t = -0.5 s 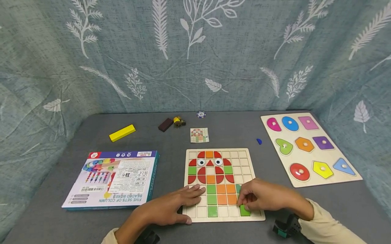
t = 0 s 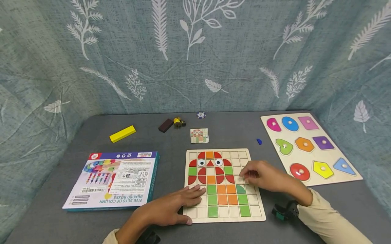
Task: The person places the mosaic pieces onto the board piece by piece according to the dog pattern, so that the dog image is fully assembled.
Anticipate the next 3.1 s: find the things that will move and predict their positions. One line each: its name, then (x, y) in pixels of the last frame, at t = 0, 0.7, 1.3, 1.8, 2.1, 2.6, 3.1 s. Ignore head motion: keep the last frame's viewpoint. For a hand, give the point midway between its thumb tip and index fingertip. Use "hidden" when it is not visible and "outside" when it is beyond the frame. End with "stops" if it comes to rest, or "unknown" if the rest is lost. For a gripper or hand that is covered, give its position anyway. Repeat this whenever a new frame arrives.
small blue mosaic piece: (259, 142) (259, 140) (257, 143) (255, 146) (254, 151) (249, 169) (250, 189)
right hand: (234, 177) (246, 140) (247, 142) (246, 143) (244, 150) (238, 169) (240, 187)

